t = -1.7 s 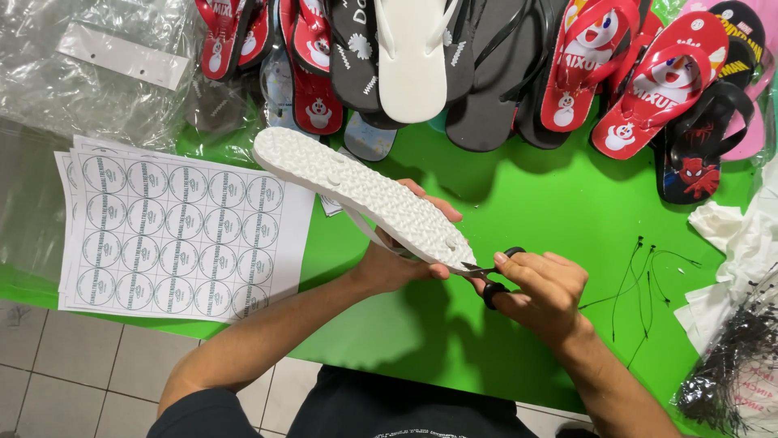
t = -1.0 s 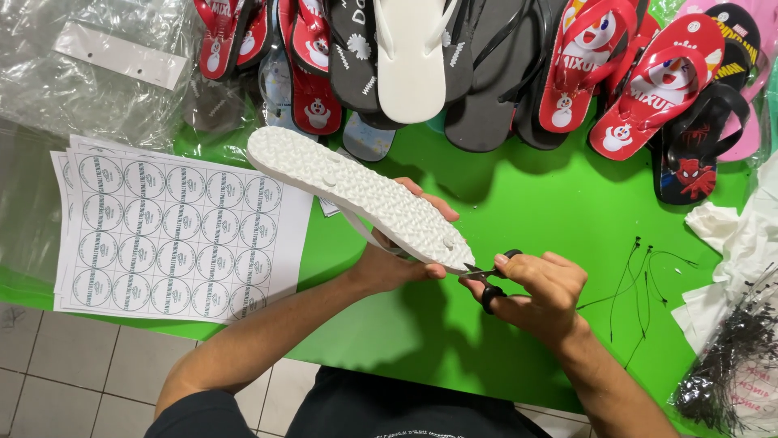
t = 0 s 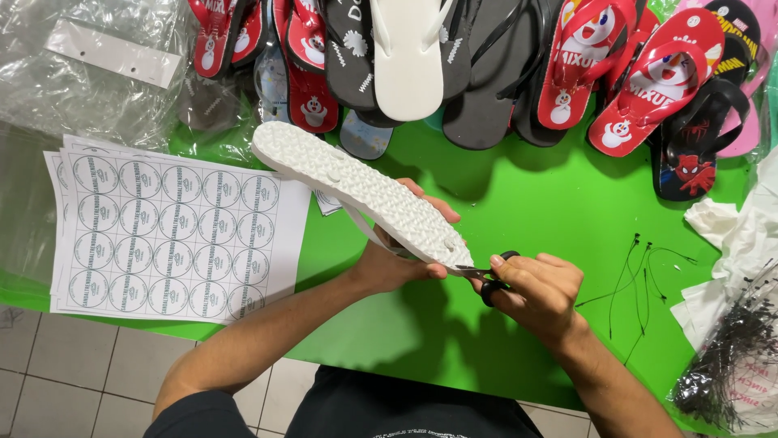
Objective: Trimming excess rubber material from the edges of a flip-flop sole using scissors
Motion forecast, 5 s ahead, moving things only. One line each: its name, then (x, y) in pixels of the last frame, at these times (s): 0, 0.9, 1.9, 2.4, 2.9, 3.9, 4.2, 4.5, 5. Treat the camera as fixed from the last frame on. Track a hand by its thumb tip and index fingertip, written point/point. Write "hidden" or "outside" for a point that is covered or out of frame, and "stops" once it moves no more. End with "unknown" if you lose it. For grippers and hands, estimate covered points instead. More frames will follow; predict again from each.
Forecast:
white flip-flop: (362, 191) (363, 192) (395, 203) (395, 207) (397, 206) (382, 196) (385, 197) (387, 195) (378, 193)
black-handled scissors: (486, 273) (484, 270) (485, 288) (488, 289) (489, 291) (490, 276) (491, 277) (492, 278) (498, 274)
left hand: (449, 277)/(420, 200) (426, 290)/(426, 198) (423, 296)/(452, 218) (423, 292)/(452, 220) (427, 295)/(456, 222) (424, 279)/(440, 202) (433, 285)/(444, 208) (434, 282)/(447, 209) (428, 278)/(437, 202)
right hand: (481, 273)/(488, 266) (471, 274)/(489, 253) (488, 289)/(487, 275) (485, 286)/(488, 273) (488, 288)/(492, 279) (487, 281)/(495, 260) (492, 279)/(495, 263) (492, 276)/(494, 265) (494, 273)/(504, 259)

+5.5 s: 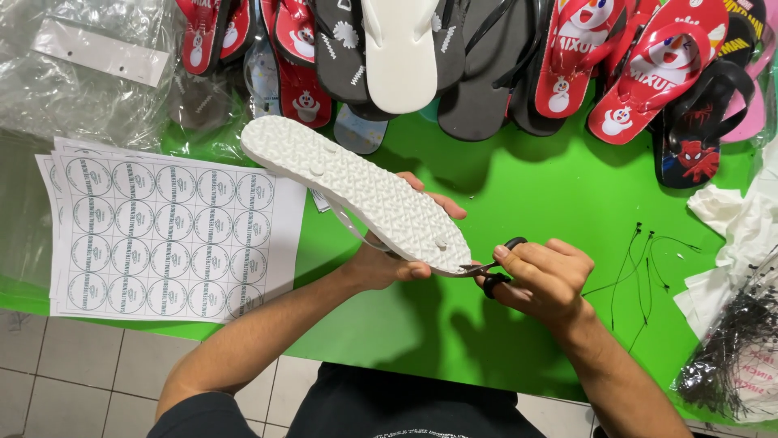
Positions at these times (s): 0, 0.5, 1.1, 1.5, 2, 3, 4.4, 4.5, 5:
left hand: (429, 275)/(420, 190) (436, 274)/(415, 190) (435, 269)/(408, 185) (437, 267)/(408, 185) (438, 267)/(409, 186) (438, 270)/(406, 186) (443, 275)/(411, 186) stops

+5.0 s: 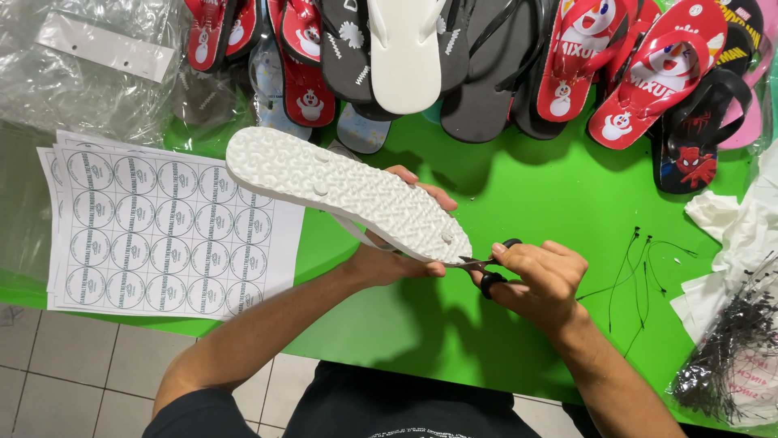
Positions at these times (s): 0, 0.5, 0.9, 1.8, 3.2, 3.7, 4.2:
white flip-flop: (351, 191) (354, 192) (353, 190) (356, 193) (355, 200) (360, 209) (359, 207)
left hand: (446, 273)/(414, 186) (449, 274)/(415, 188) (448, 274)/(416, 188) (451, 280)/(420, 191) (453, 287)/(418, 191) (454, 293)/(425, 197) (443, 300)/(427, 200)

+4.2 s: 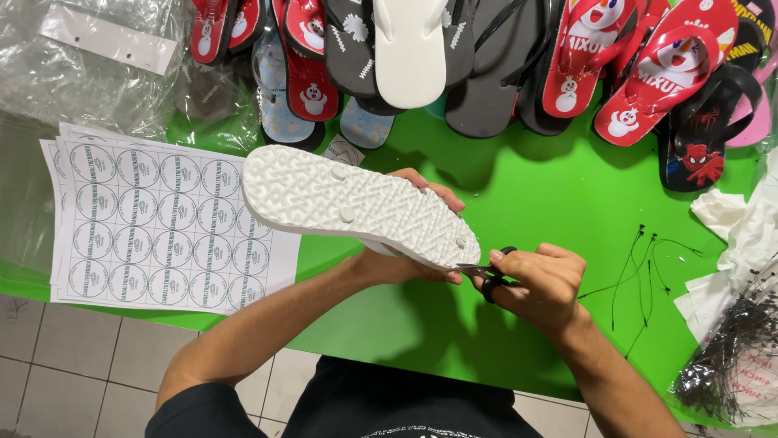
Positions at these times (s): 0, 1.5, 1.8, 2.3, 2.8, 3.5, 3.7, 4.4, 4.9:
white flip-flop: (361, 202) (372, 218) (371, 217) (364, 203) (362, 192) (372, 192) (379, 209) (386, 240) (385, 239)
black-handled scissors: (487, 273) (483, 269) (484, 269) (528, 234) (504, 245) (543, 222) (528, 229) (538, 233) (539, 231)
left hand: (445, 295)/(430, 195) (435, 266)/(438, 196) (447, 279)/(433, 186) (439, 280)/(443, 162) (441, 244)/(452, 186) (456, 248)/(459, 236) (479, 260)/(487, 248) (454, 259)/(468, 222) (450, 292)/(468, 234)
right hand: (484, 269)/(490, 261) (475, 271)/(484, 260) (481, 263)/(485, 261) (493, 242)/(518, 220) (483, 246)/(506, 231) (507, 228)/(531, 206) (493, 241)/(516, 213) (502, 259)/(519, 223) (502, 253)/(523, 220)

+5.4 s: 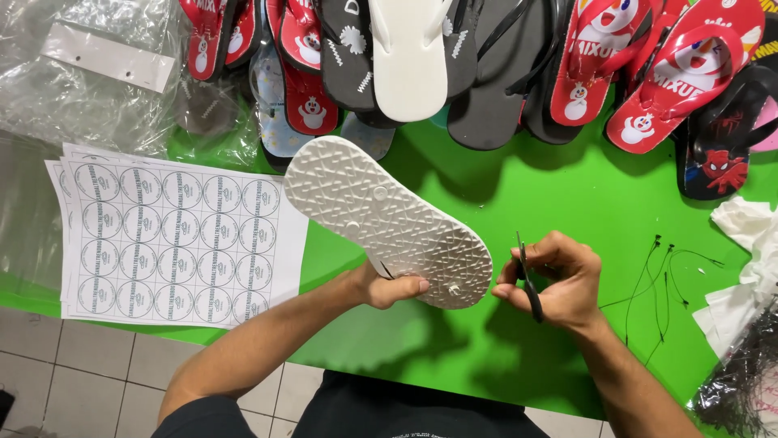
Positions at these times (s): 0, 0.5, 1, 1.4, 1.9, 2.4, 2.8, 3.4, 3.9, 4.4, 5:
white flip-flop: (388, 221) (405, 225) (400, 216) (407, 223) (408, 228) (408, 224) (410, 223) (418, 227) stops
black-handled scissors: (528, 275) (501, 271) (508, 265) (499, 265) stops
left hand: (441, 279)/(438, 277) (456, 280)/(445, 281) (440, 267)/(433, 269) (451, 274)/(452, 266) (447, 282)/(452, 268) (449, 275)/(450, 271) (441, 272)/(440, 267) (449, 282)/(452, 270) (448, 278)/(451, 268) (458, 283)/(464, 264) (450, 279)/(452, 270)
right hand: (492, 290)/(512, 257) (477, 285)/(497, 259) (491, 271)/(501, 249) (490, 266)/(495, 250) (501, 273)/(500, 264) (493, 274)/(497, 259) (497, 267)/(500, 257) (501, 274)/(498, 260) (497, 268)/(500, 257) (498, 271)/(498, 261) (501, 272)/(501, 263)

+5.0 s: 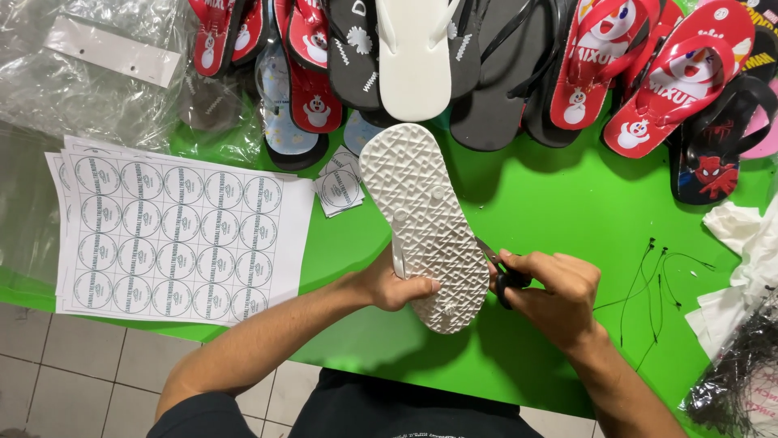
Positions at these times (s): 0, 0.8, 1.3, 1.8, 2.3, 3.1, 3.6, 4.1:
left hand: (453, 275)/(454, 267) (450, 275)/(454, 264) (449, 281)/(460, 251) (449, 277)/(459, 258) (448, 278)/(459, 255) (450, 276)/(454, 256) (448, 277)/(455, 261) (452, 276)/(453, 268)

